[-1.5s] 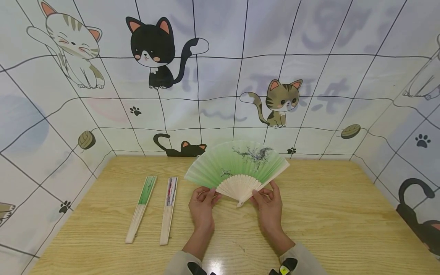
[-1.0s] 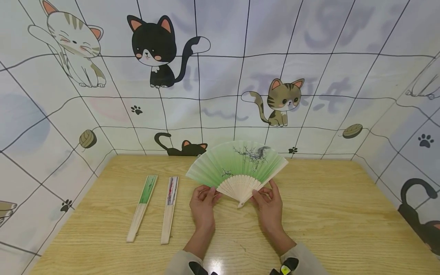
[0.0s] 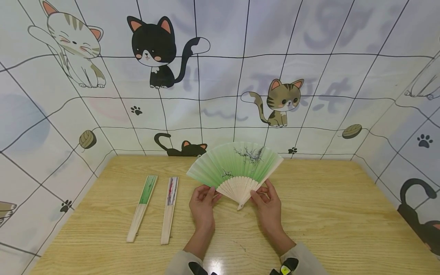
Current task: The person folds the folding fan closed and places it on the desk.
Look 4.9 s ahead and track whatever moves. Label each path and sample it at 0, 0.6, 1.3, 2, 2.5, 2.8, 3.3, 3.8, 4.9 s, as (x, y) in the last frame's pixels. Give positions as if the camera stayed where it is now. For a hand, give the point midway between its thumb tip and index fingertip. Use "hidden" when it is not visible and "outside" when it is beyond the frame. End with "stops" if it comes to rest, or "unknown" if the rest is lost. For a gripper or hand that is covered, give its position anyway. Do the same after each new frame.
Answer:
green folding fan with bamboo ribs: (236, 174) (236, 176) (235, 176) (234, 177) (233, 178) (233, 179) (232, 179) (231, 180) (230, 183)
right hand: (261, 184) (259, 184) (258, 185) (254, 186) (252, 187) (251, 188) (250, 188) (249, 189) (246, 191)

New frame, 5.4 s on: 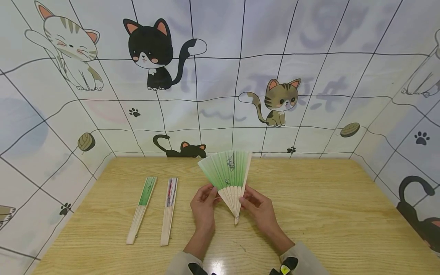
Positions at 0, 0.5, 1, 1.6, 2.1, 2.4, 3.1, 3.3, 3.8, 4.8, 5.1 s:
green folding fan with bamboo ribs: (229, 184) (229, 184) (229, 186) (230, 187) (230, 189) (230, 189) (230, 191) (230, 191) (230, 192) stops
left hand: (218, 186) (218, 186) (220, 186) (221, 187) (222, 187) (223, 187) (224, 188) (224, 188) (225, 188) stops
right hand: (244, 192) (243, 193) (242, 194) (241, 195) (239, 196) (239, 197) (238, 198) stops

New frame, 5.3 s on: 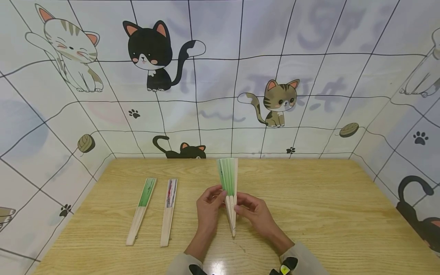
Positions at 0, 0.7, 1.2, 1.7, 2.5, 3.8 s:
green folding fan with bamboo ribs: (230, 195) (230, 196) (230, 197) (229, 199) (231, 201) (214, 212)
left hand: (227, 190) (229, 191) (230, 191) (230, 191) (231, 193) (213, 198)
right hand: (236, 201) (238, 200) (237, 200) (236, 200) (239, 196) (222, 200)

